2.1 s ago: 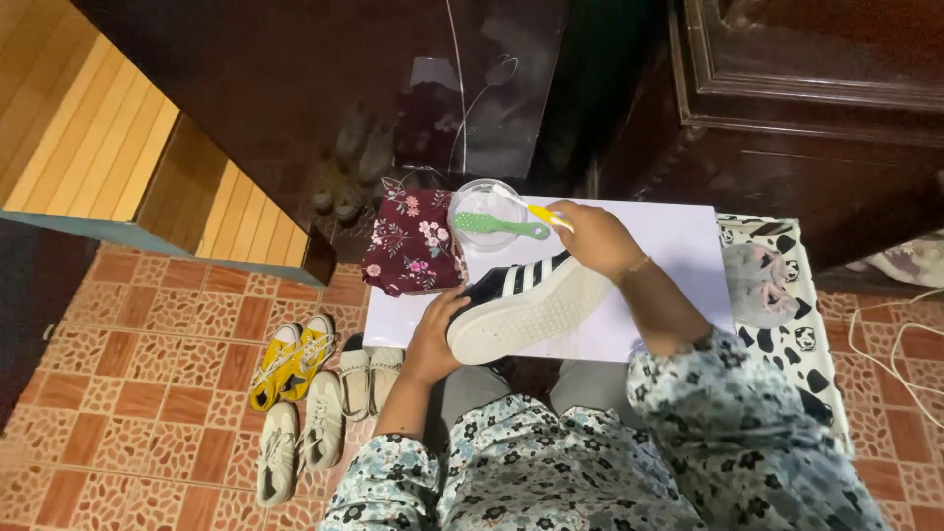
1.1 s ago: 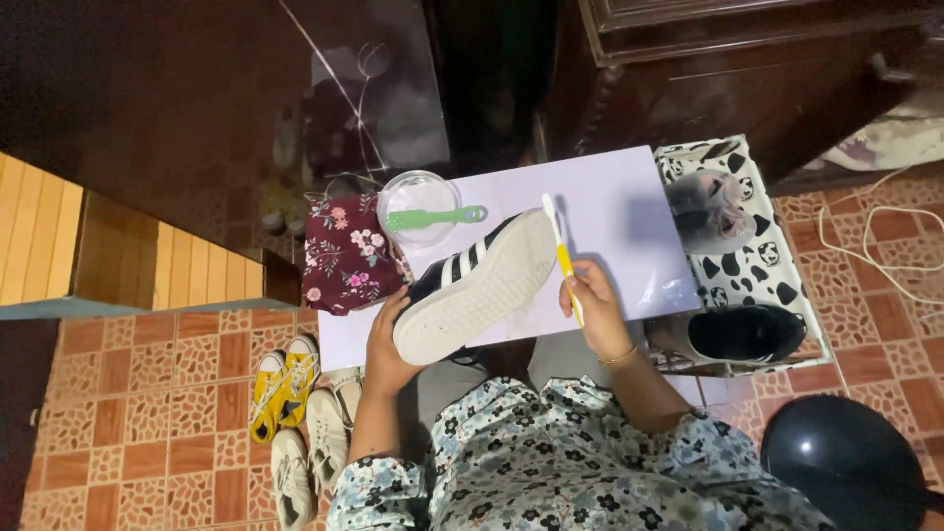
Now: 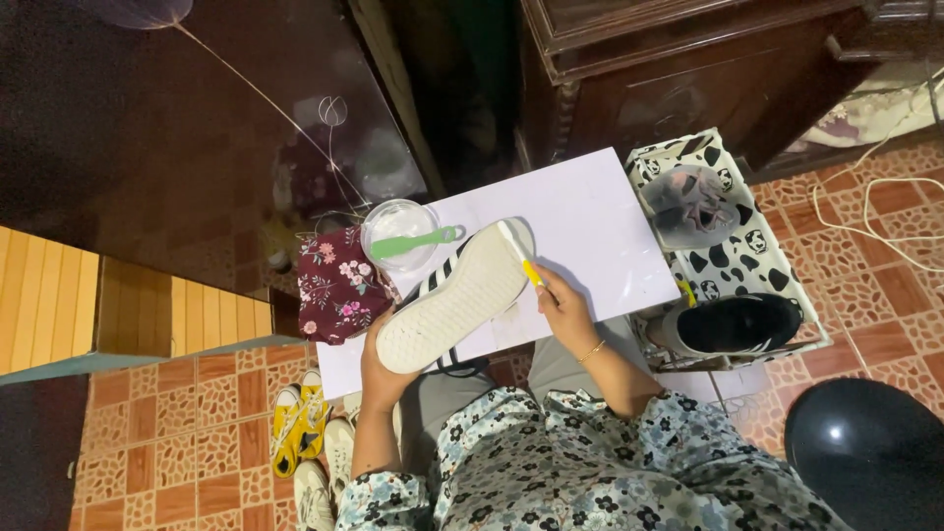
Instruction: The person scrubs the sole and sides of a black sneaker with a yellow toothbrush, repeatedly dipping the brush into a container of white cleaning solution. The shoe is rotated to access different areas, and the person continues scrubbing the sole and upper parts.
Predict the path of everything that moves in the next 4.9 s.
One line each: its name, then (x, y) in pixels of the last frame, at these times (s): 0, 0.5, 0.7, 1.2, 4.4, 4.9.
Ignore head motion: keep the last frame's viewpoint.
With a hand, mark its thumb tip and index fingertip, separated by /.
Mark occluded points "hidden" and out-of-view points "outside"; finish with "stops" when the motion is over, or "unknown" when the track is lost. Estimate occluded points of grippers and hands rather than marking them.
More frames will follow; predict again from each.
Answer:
yellow and white toothbrush: (528, 267) (527, 270) (542, 256) (524, 270) (529, 284) (526, 293)
right hand: (541, 289)/(534, 264) (538, 292)/(530, 266) (550, 281)/(543, 257) (542, 292)/(530, 265) (546, 309)/(535, 289) (544, 311)/(532, 285)

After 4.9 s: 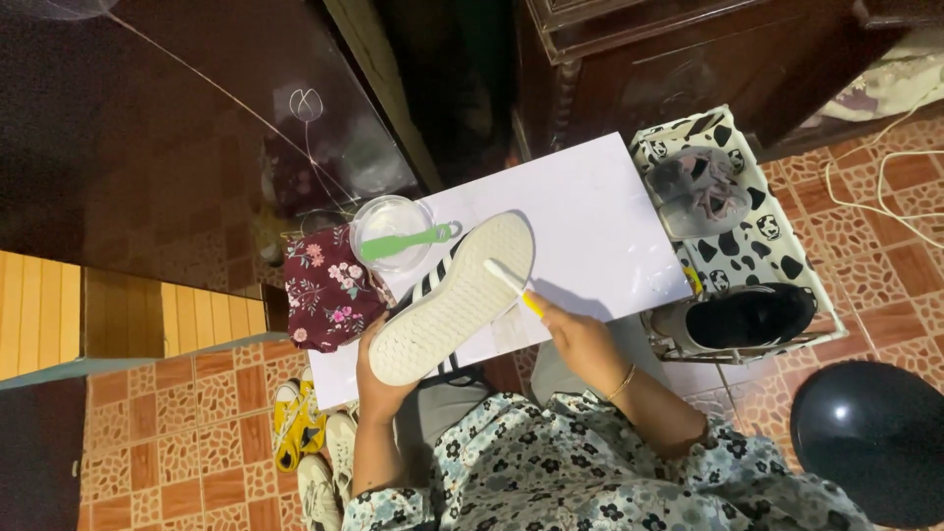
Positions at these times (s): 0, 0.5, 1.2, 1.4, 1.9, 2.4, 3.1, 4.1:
yellow and white toothbrush: (528, 298) (463, 225) (550, 251) (554, 285) (545, 286) (528, 313) (561, 276) (531, 333)
right hand: (548, 317)/(535, 289) (493, 245)/(480, 226) (568, 275)/(561, 254) (570, 313)/(561, 291) (562, 314)/(552, 298) (555, 333)/(540, 320) (575, 309)/(566, 291) (556, 354)/(539, 337)

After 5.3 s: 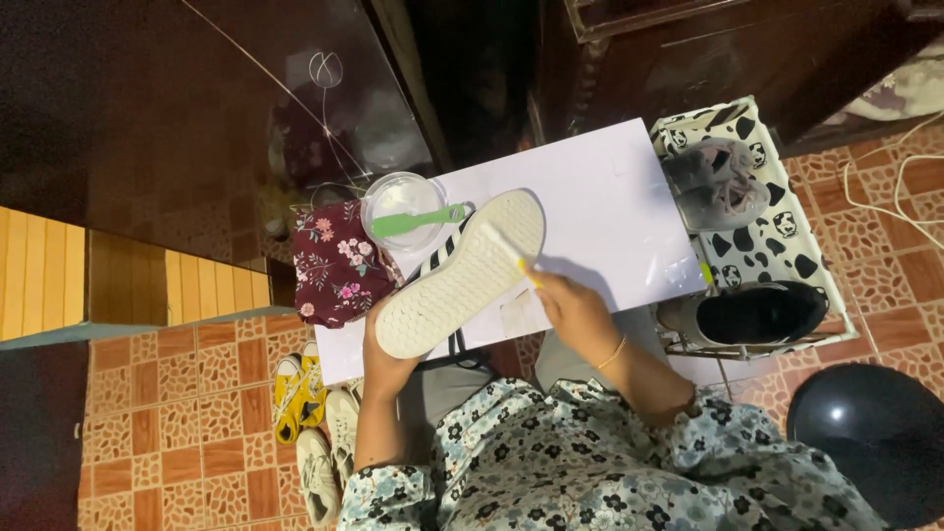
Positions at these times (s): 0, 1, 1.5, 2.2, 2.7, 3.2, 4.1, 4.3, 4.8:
yellow and white toothbrush: (522, 264) (503, 289) (508, 304) (510, 296) (501, 302) (502, 331) (526, 325) stops
right hand: (534, 294)/(525, 277) (528, 313)/(514, 293) (530, 327)/(516, 306) (525, 329)/(510, 301) (522, 335)/(509, 312) (528, 350)/(511, 332) (545, 355)/(533, 330) stops

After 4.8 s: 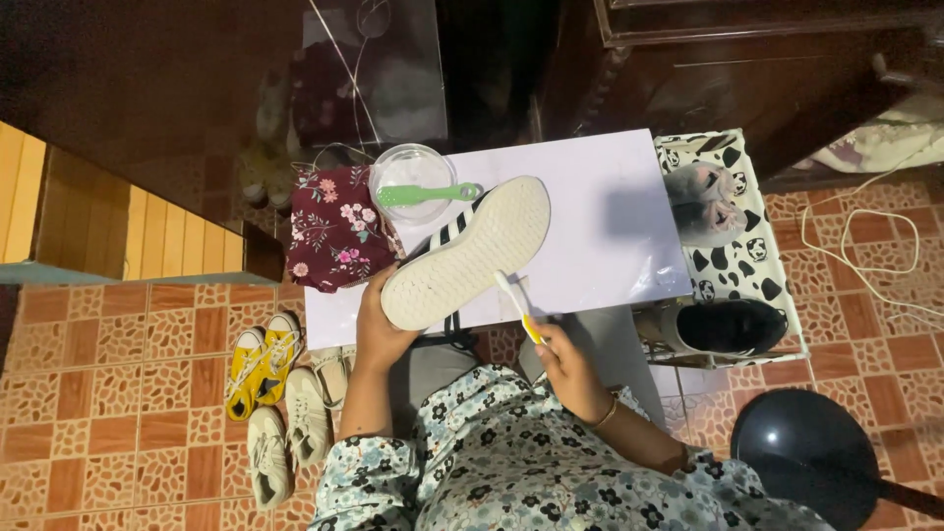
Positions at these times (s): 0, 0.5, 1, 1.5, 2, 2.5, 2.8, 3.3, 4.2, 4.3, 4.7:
yellow and white toothbrush: (527, 319) (508, 235) (450, 175) (455, 175) (444, 158) (473, 162) (473, 168) (480, 164) (507, 176) (529, 214) (475, 332)
right hand: (543, 346)/(533, 324) (531, 249)/(525, 257) (476, 182)/(465, 175) (483, 175)/(469, 166) (472, 164)/(459, 154) (500, 169)/(488, 160) (500, 172)/(488, 164) (502, 172)/(489, 161) (529, 206)/(524, 194) (536, 238)/(531, 228) (493, 355)/(485, 341)

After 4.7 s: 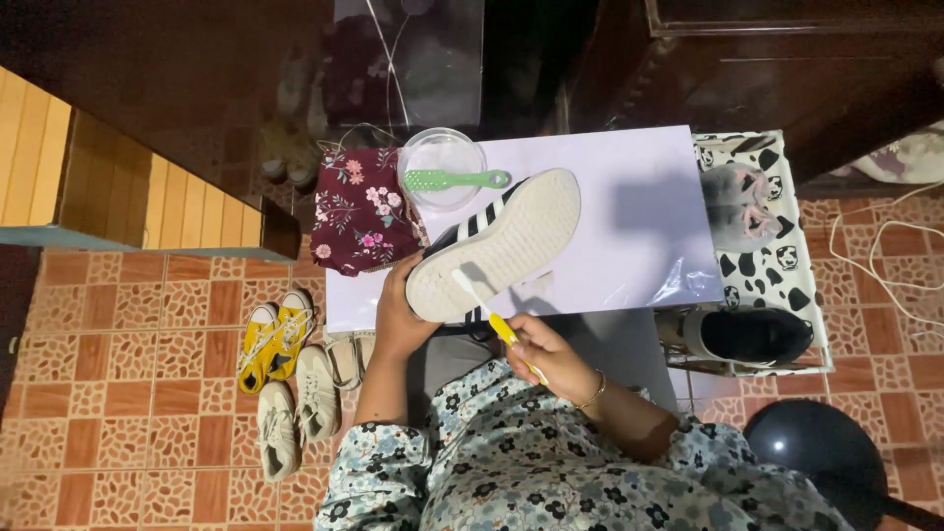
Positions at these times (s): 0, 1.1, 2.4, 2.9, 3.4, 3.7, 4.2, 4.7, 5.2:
yellow and white toothbrush: (497, 323) (477, 318) (481, 324) (486, 328) (519, 306) (509, 311) (518, 318) (496, 340) (522, 318)
right hand: (514, 347)/(507, 332) (496, 337)/(483, 342) (500, 341)/(489, 351) (507, 343)/(495, 353) (523, 334)/(508, 343) (520, 334)/(507, 345) (529, 339)/(517, 353) (516, 351)/(509, 367) (532, 336)/(519, 351)

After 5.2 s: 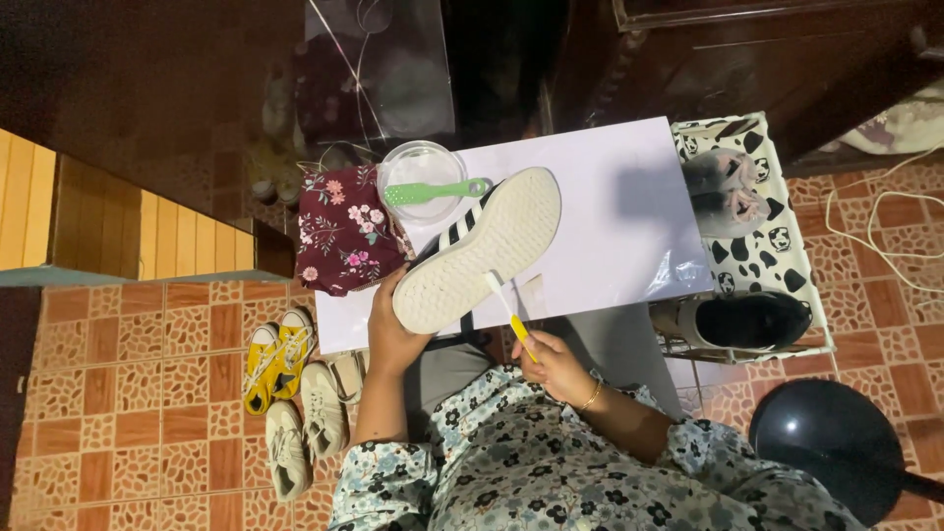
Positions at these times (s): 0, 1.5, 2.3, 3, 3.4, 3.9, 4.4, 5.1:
yellow and white toothbrush: (515, 320) (474, 309) (452, 333) (448, 341) (461, 323) (464, 309) (459, 316) (457, 335)
right hand: (525, 337)/(514, 353) (484, 333)/(476, 355) (471, 347)/(467, 371) (469, 353)/(466, 377) (479, 340)/(472, 364) (478, 333)/(470, 356) (475, 335)/(470, 361) (479, 348)/(479, 372)

